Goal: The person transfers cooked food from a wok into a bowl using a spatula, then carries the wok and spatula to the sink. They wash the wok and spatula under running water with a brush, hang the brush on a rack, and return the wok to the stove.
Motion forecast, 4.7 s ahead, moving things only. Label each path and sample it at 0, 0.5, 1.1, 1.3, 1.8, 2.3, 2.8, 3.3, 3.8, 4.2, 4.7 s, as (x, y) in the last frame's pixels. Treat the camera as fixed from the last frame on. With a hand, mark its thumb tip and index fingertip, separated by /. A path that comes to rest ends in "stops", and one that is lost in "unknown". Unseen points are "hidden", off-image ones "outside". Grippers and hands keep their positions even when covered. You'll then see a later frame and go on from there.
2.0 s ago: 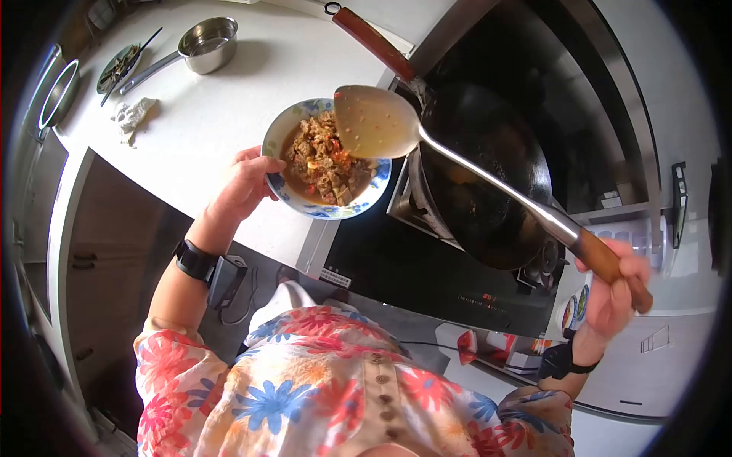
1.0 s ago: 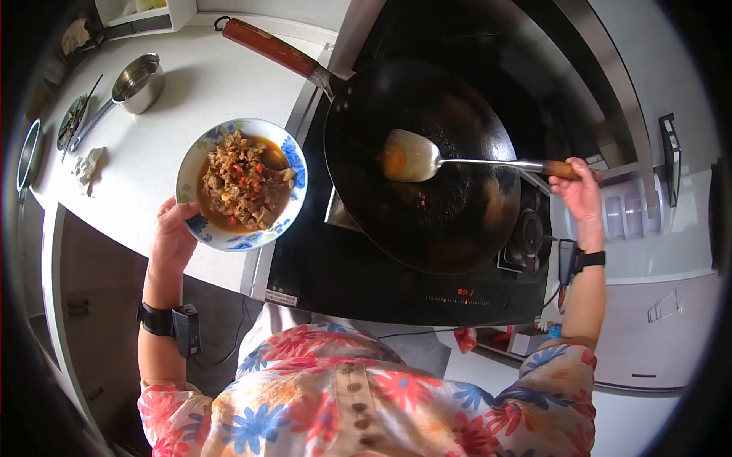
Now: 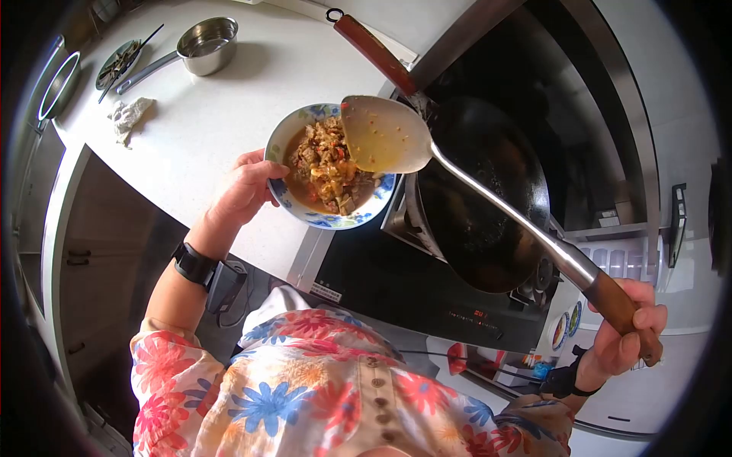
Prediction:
blue floral bowl of cooked meat: (331, 167) (338, 167) (348, 167) (347, 163) (338, 154) (345, 173) (350, 178) (353, 174) (333, 161) (337, 178) (338, 175)
metal spatula with wooden handle: (498, 202) (523, 197) (534, 204) (509, 183) (511, 172) (507, 211) (567, 239) (520, 189) (498, 201) (480, 220) (543, 272)
left hand: (282, 165)/(293, 162) (282, 165)/(294, 161) (284, 173)/(297, 164) (287, 169)/(299, 161) (289, 155)/(299, 152) (292, 167)/(304, 164) (291, 174)/(302, 168) (290, 173)/(301, 168) (285, 166)/(297, 160) (292, 177)/(302, 171) (289, 172)/(299, 166)
right hand: (629, 344)/(632, 310) (632, 257)/(623, 246) (609, 217)/(602, 212) (591, 209)/(583, 204) (652, 250)/(644, 228) (626, 313)/(623, 294) (637, 260)/(630, 255) (598, 228)/(590, 223) (631, 323)/(631, 301) (579, 334)/(579, 317) (569, 378)/(569, 368)

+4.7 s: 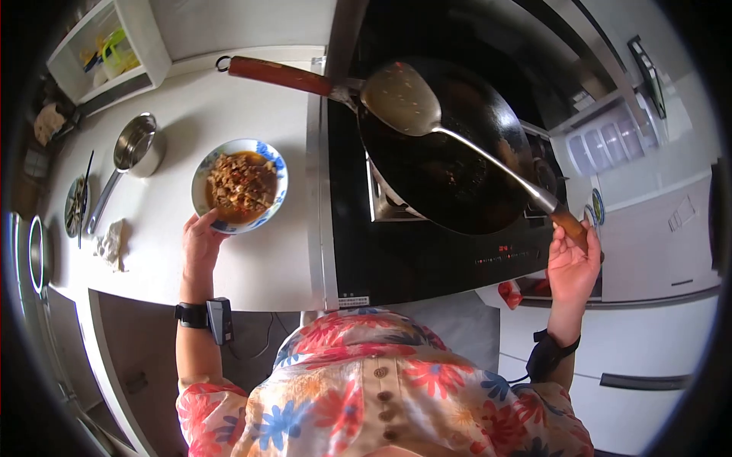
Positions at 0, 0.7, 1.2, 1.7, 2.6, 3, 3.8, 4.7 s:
metal spatula with wooden handle: (485, 154) (515, 217) (478, 223) (456, 227) (260, 275) (91, 340) (113, 399) (113, 399)
black wok with wooden handle: (448, 149) (448, 149) (444, 172) (433, 159) (154, 324) (78, 388) (84, 395) (98, 401)
left hand: (212, 209)/(220, 202) (192, 219)/(195, 217) (263, 105)/(277, 77) (302, 310)/(310, 275) outside unknown
right hand: (593, 231)/(583, 220) (585, 289)/(582, 278) (514, 341)/(526, 332) (497, 346)/(509, 335) outside unknown

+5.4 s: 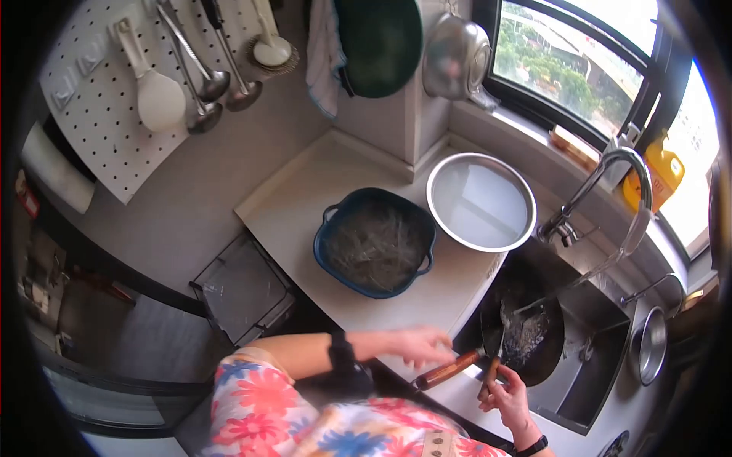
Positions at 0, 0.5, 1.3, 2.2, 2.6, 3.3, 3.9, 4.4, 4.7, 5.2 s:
metal spatula with wooden handle: (500, 348) (493, 341) (493, 341) (502, 345) (496, 341) (496, 337) (432, 322) (385, 294) (396, 297) (401, 295)
white long-handled dish brush: (268, 32) (264, 22) (489, 314) (520, 340) (534, 331) (532, 322) (534, 345) (520, 341) (510, 334) (521, 343)
left hand: (449, 352)/(445, 342) (270, 5)/(254, 3) (482, 314)/(481, 309) (473, 364)/(487, 352) (470, 358)/(479, 347) (477, 356)/(478, 356) (378, 352)/(389, 341) (344, 344)/(350, 334) (375, 340)/(374, 326) (447, 363)/(448, 355)
right hand: (492, 383)/(499, 368) (494, 392)/(497, 378) (548, 382)/(563, 357) (533, 350)/(529, 341) (542, 351)/(535, 338) (540, 332)/(537, 324) (542, 352)/(538, 346) (526, 348)/(524, 342) (518, 342)/(513, 336) (525, 351)/(522, 345)

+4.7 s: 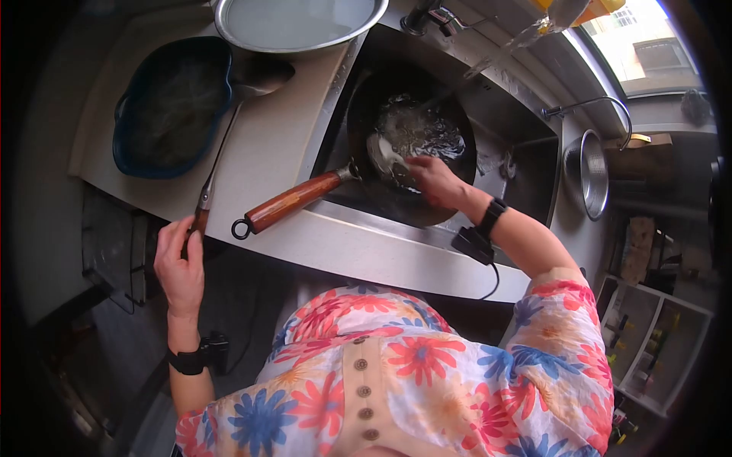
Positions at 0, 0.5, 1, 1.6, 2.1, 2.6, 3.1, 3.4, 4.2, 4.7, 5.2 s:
black wok with wooden handle: (412, 146) (410, 144) (411, 148) (438, 145) (438, 134) (413, 149) (413, 143) stops
white long-handled dish brush: (399, 160) (422, 167) (384, 161) (456, 184) (424, 193) (408, 175) (386, 149) (448, 167) (411, 131) (424, 154) (433, 149)
left hand: (202, 232)/(196, 215) (295, 230)/(303, 213) (336, 250)/(345, 236) (389, 272)/(386, 243) (394, 289)/(385, 249) (353, 276)/(366, 252) (356, 271)/(366, 247) (353, 266)/(367, 244) (343, 265)/(362, 245) (338, 265)/(360, 244) (340, 260)/(358, 240)
right hand: (409, 169)/(402, 162) (427, 179)/(421, 171) (412, 176)/(402, 171) (463, 204)/(453, 197) (446, 206)/(431, 197) (424, 186)/(411, 177) (407, 164)/(397, 154) (457, 184)/(448, 175) (422, 153)/(413, 140) (473, 88)/(468, 76) (437, 154)/(441, 137)

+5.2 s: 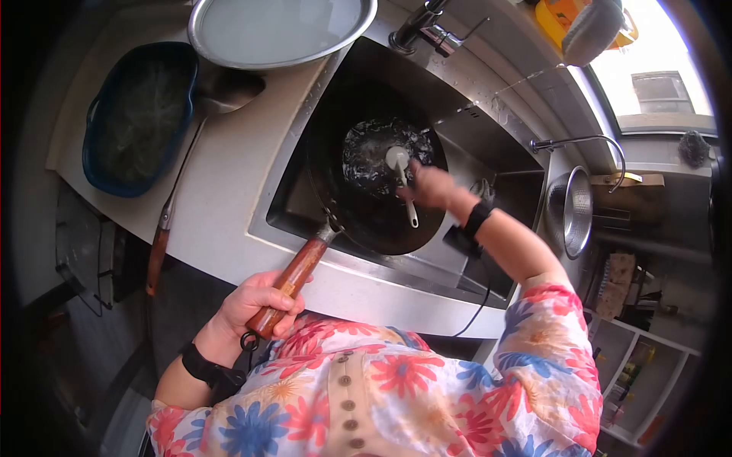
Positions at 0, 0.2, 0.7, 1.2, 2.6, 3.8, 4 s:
black wok with wooden handle: (380, 169) (378, 173) (378, 173) (381, 178) (376, 184) (390, 180) (392, 182)
white long-handled dish brush: (404, 181) (410, 170) (390, 132) (405, 147) (367, 152) (432, 196) (381, 178)
right hand: (409, 184)/(416, 165) (429, 196)/(419, 178) (408, 163)/(398, 147) (415, 172)/(409, 159) (388, 172)/(379, 160) (445, 206)/(430, 196) (399, 192)/(389, 184)

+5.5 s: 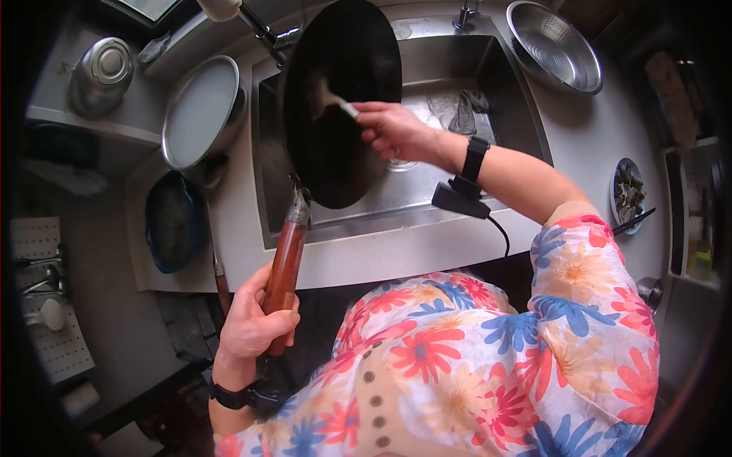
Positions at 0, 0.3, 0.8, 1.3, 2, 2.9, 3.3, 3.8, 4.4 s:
black wok with wooden handle: (342, 105) (317, 123) (262, 161) (251, 167) (239, 176) (171, 227) (172, 239) (176, 251) (163, 233)
white long-handled dish brush: (341, 105) (411, 140) (364, 172) (398, 153) (398, 158) (73, 229) (49, 277) hidden (41, 269)
left hand: (300, 317)/(295, 265) (283, 333)/(278, 279) (239, 350)/(237, 301) (228, 346)/(227, 302) (229, 340)/(229, 302) (217, 339)/(217, 313) (226, 339)/(226, 310) (229, 337)/(230, 311) (221, 334)/(219, 307)
right hand: (358, 125)/(348, 116) (428, 147)/(412, 144) (376, 184)/(364, 177) (408, 177)/(406, 162) (420, 195)/(399, 168) (66, 241)/(69, 244) unknown

